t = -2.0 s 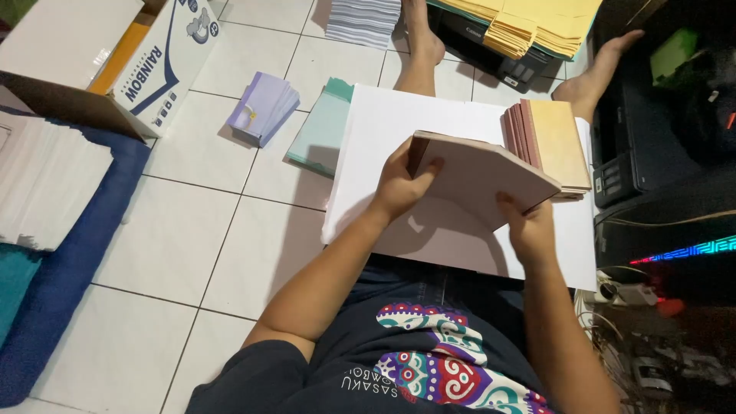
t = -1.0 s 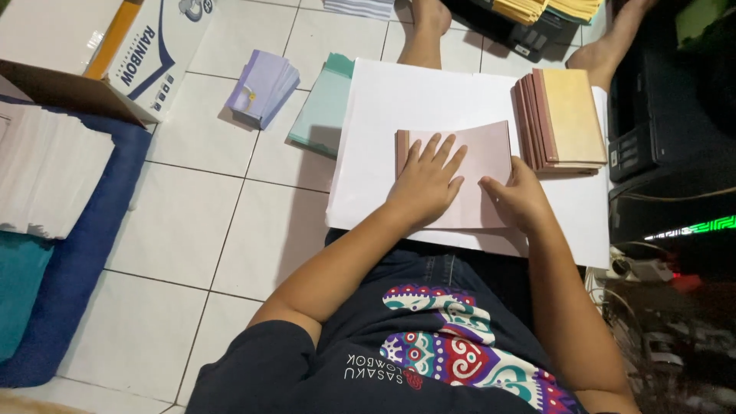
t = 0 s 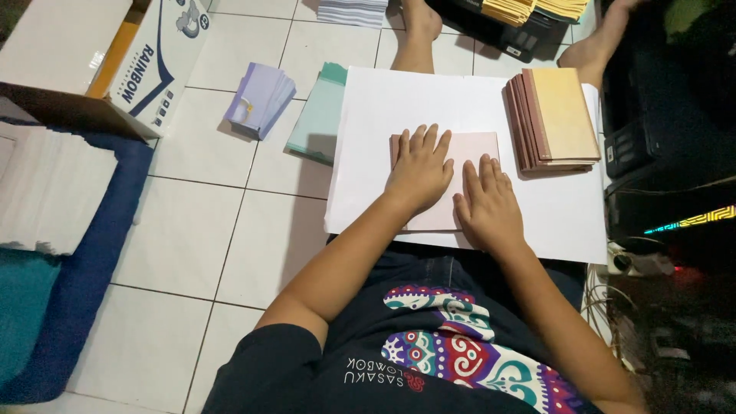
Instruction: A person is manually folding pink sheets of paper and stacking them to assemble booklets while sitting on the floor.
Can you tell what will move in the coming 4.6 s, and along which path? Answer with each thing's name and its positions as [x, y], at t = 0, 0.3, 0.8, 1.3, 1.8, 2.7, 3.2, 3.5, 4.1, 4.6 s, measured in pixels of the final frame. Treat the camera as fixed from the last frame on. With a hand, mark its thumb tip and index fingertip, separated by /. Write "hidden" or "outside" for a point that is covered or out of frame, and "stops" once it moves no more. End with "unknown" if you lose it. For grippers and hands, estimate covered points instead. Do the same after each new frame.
pink and yellow folded sheet: [560, 114] [560, 114] [556, 107] [566, 112] [497, 134] [451, 174] stops
left hand: [451, 161]/[446, 134] [458, 163]/[448, 134] [458, 161]/[448, 130] [422, 162]/[430, 157] [397, 177]/[403, 167] [409, 184]/[400, 163] stops
right hand: [455, 195]/[468, 164] [454, 195]/[467, 165] [537, 144]/[580, 122] [602, 130]/[601, 117] [536, 185]/[543, 171] [493, 212]/[515, 175] [492, 215]/[513, 177] [491, 216]/[514, 178] [490, 216]/[513, 178] [520, 201]/[549, 177]

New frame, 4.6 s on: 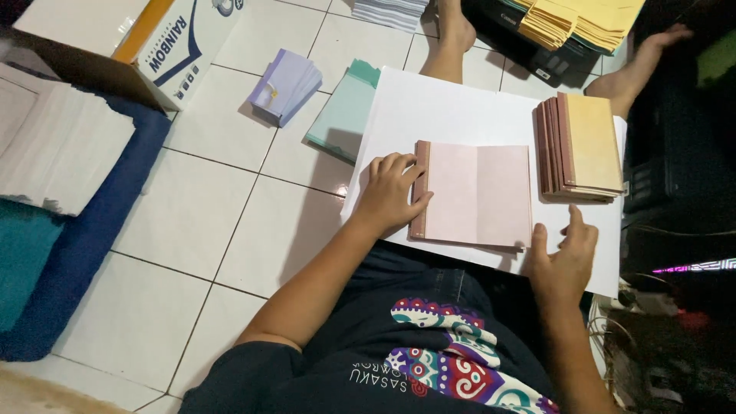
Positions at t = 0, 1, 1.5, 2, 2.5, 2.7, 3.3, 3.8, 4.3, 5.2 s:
pink and yellow folded sheet: [590, 141] [590, 141] [590, 141] [590, 141] [590, 141] [590, 141] [590, 141] [590, 141] [587, 139] [552, 168]
left hand: [429, 197]/[424, 171] [474, 171]/[474, 150] [480, 164]/[477, 148] [481, 162]/[477, 148] [482, 163]/[478, 148] [481, 163]/[478, 149] [477, 163]/[477, 148] [474, 159]/[470, 164] [471, 159]/[469, 163] [452, 156]/[456, 164]
right hand: [541, 227]/[574, 207] [468, 221]/[472, 188] [473, 250]/[479, 208] [466, 248]/[477, 202] [448, 244]/[464, 196] [455, 233]/[463, 196] [477, 224]/[482, 192] [579, 178]/[613, 157] [565, 175]/[607, 160] [592, 216]/[598, 200]

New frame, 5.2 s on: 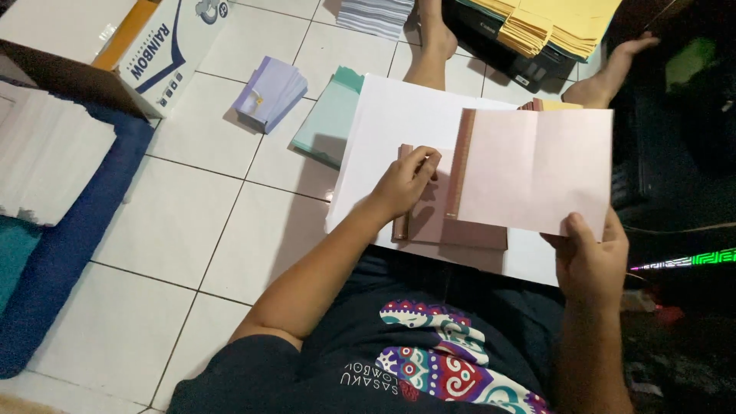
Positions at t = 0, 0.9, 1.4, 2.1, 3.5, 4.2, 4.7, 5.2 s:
pink and yellow folded sheet: [532, 170] [463, 192] [459, 194] stops
left hand: [437, 159]/[441, 167] [405, 208]/[405, 179] [406, 209]/[406, 180] [403, 202]/[404, 178] [404, 205]/[408, 182] [412, 251]/[414, 188] [413, 248]/[415, 186] [438, 185]/[428, 155]
right hand: [571, 215]/[577, 200] [504, 227]/[504, 213] [501, 228]/[499, 211] [500, 229]/[499, 211] [482, 220]/[495, 193] [460, 250]/[485, 195] [458, 252]/[482, 200] [456, 252]/[482, 204]

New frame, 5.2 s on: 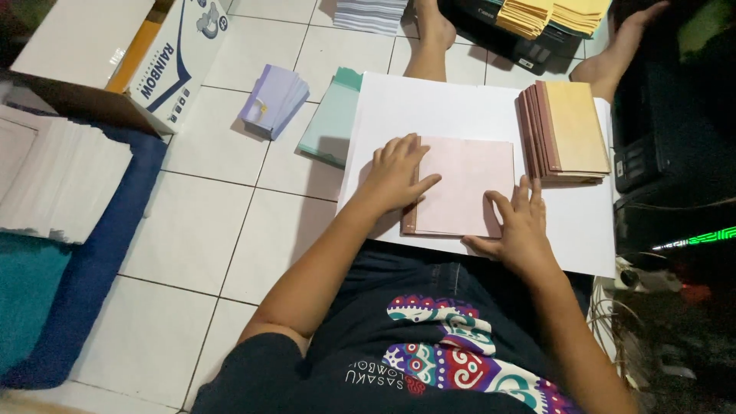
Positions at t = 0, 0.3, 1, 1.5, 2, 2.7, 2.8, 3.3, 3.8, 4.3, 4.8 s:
pink and yellow folded sheet: [572, 127] [572, 127] [572, 127] [568, 124] [571, 114] [474, 184] [474, 183] [465, 185] stops
left hand: [441, 178]/[429, 149] [440, 152]/[433, 131] [462, 178]/[463, 158] [466, 191]/[467, 170] [461, 189]/[464, 171] [399, 188]/[401, 169] [400, 186]/[404, 167] [401, 187]/[410, 166] [415, 194]/[410, 167] [413, 197]/[410, 165] [414, 200]/[410, 171]
right hand: [464, 244]/[488, 193] [463, 245]/[474, 184] [459, 245]/[483, 191] [542, 155]/[590, 135] [608, 150]/[600, 148] [523, 208]/[532, 191] [517, 206]/[529, 188] [507, 211]/[524, 185] [505, 212]/[527, 178] [504, 213]/[521, 181] [503, 212]/[519, 180]

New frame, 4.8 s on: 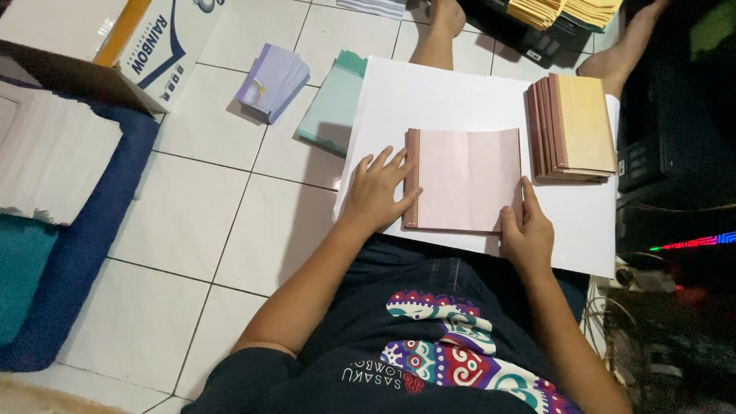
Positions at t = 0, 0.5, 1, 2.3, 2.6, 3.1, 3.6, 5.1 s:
left hand: [416, 193]/[414, 163] [416, 194]/[414, 162] [417, 195]/[413, 166] [459, 144]/[467, 135] [461, 143]/[469, 136] [462, 144]/[467, 136] [461, 147]/[468, 135] [471, 197]/[469, 161]
right hand: [507, 210]/[525, 177] [513, 209]/[524, 185] [486, 199]/[490, 183] [472, 173]/[489, 143] [468, 187]/[495, 159] [457, 250]/[484, 187] [459, 237]/[477, 187] [482, 183]/[500, 155]

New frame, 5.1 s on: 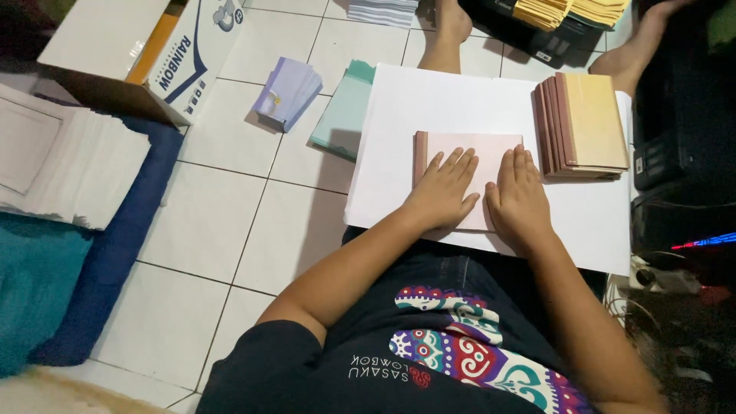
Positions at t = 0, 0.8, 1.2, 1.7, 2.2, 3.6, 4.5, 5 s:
pink and yellow folded sheet: [591, 121] [591, 121] [581, 116] [598, 120] [498, 168] [473, 178] stops
left hand: [478, 196]/[476, 161] [476, 182]/[472, 152] [475, 181]/[471, 152] [462, 174]/[471, 152] [420, 175]/[418, 155] [432, 194]/[422, 162] [430, 197]/[423, 167] [475, 147]/[485, 138]
right hand: [489, 182]/[507, 154] [559, 164]/[556, 149] [568, 147]/[607, 137] [652, 159]/[660, 137] [549, 210]/[589, 176] [513, 205]/[518, 190] [467, 206]/[468, 176] [460, 207]/[472, 176]

